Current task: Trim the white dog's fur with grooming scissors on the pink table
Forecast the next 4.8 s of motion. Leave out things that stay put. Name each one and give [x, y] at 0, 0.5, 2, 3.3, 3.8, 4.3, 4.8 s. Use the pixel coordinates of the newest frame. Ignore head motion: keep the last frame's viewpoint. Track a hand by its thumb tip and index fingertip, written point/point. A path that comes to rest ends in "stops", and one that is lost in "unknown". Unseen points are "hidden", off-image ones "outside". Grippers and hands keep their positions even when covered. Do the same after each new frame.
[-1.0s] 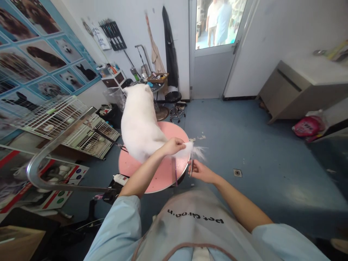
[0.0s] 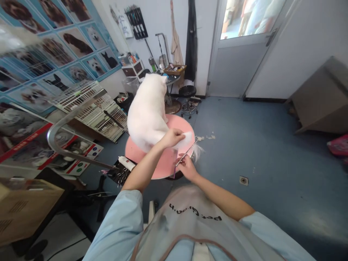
metal grooming scissors: [184, 157] [188, 160] [184, 158] [154, 148] [153, 145] [158, 143] [159, 140]
white dog: [148, 113] [149, 113] [146, 110] [138, 112] [138, 112] [138, 107] [136, 106]
left hand: [184, 136]/[180, 140] [183, 143]/[179, 146] [182, 142]/[178, 144] [146, 84]/[148, 91] [139, 85]/[140, 90] [114, 92]/[116, 97] [100, 107]/[108, 114]
right hand: [173, 163]/[178, 156] [181, 172]/[181, 161] [180, 169]/[180, 158] [148, 153]/[153, 144] [146, 148]/[153, 136] [153, 150]/[154, 141] [158, 150]/[156, 141]

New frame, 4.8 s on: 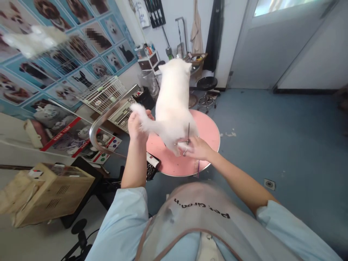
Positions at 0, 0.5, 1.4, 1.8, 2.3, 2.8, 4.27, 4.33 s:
metal grooming scissors: [188, 140] [186, 170] [190, 161] [191, 162] [193, 157] [184, 166] [193, 157] [192, 158]
white dog: [173, 104] [177, 106] [174, 106] [171, 111] [168, 111] [163, 110] [167, 109] [167, 109]
left hand: [139, 106]/[144, 113] [157, 163]/[161, 160] [172, 168]/[174, 169] [178, 170]/[183, 170] [174, 168]/[179, 169] [162, 167]/[168, 167] [177, 170]/[182, 170] [179, 170]/[183, 170]
right hand: [187, 150]/[185, 141] [180, 174]/[181, 166] [184, 171]/[185, 163] [189, 168]/[189, 160] [190, 164]/[189, 155] [180, 177]/[181, 168] [188, 167]/[189, 158] [189, 166]/[190, 157]

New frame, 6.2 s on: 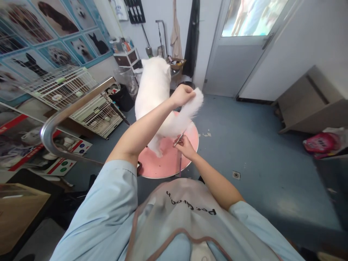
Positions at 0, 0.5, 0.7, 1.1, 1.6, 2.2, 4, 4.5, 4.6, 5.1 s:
metal grooming scissors: [179, 138] [190, 132] [194, 131] [198, 134] [208, 143] [190, 173] hidden [200, 172] [202, 172] [199, 179]
white dog: [154, 98] [155, 98] [155, 99] [155, 99] [155, 102] [157, 103] [159, 103] [158, 108] [158, 108] [160, 113]
left hand: [192, 96]/[191, 99] [198, 99]/[195, 103] [199, 101]/[197, 106] [202, 106]/[199, 112] [203, 124]/[205, 127] [189, 175]/[188, 177] [153, 155]/[153, 155] [165, 168]/[165, 161] unknown
right hand: [174, 146]/[178, 140] [183, 140]/[186, 132] [185, 138]/[189, 130] [192, 141]/[196, 131] [201, 152]/[202, 143] [195, 181]/[195, 171] unknown

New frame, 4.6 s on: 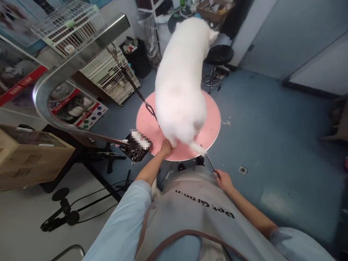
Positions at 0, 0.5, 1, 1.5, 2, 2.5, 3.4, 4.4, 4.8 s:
metal grooming scissors: [212, 165] [207, 172] [191, 165] [198, 179] [191, 187] [185, 160] [178, 169] [177, 169] [180, 168]
white dog: [182, 82] [185, 92] [192, 96] [188, 99] [180, 101] [178, 101] [182, 97] stops
right hand: [215, 174]/[212, 174] [205, 174]/[203, 173] [199, 170]/[198, 173] [188, 180]/[188, 179] [179, 183]/[180, 182] [177, 161]/[179, 162] [170, 178]/[173, 175] stops

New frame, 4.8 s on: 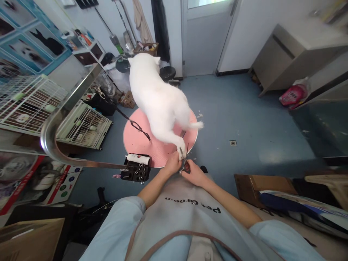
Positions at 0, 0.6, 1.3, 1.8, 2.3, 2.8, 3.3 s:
right hand: [183, 172]/[185, 167] [185, 171]/[185, 166] [184, 170]/[183, 162] [184, 175]/[183, 167] [186, 176]/[185, 169] [190, 176]/[188, 169] [192, 175]/[190, 170]

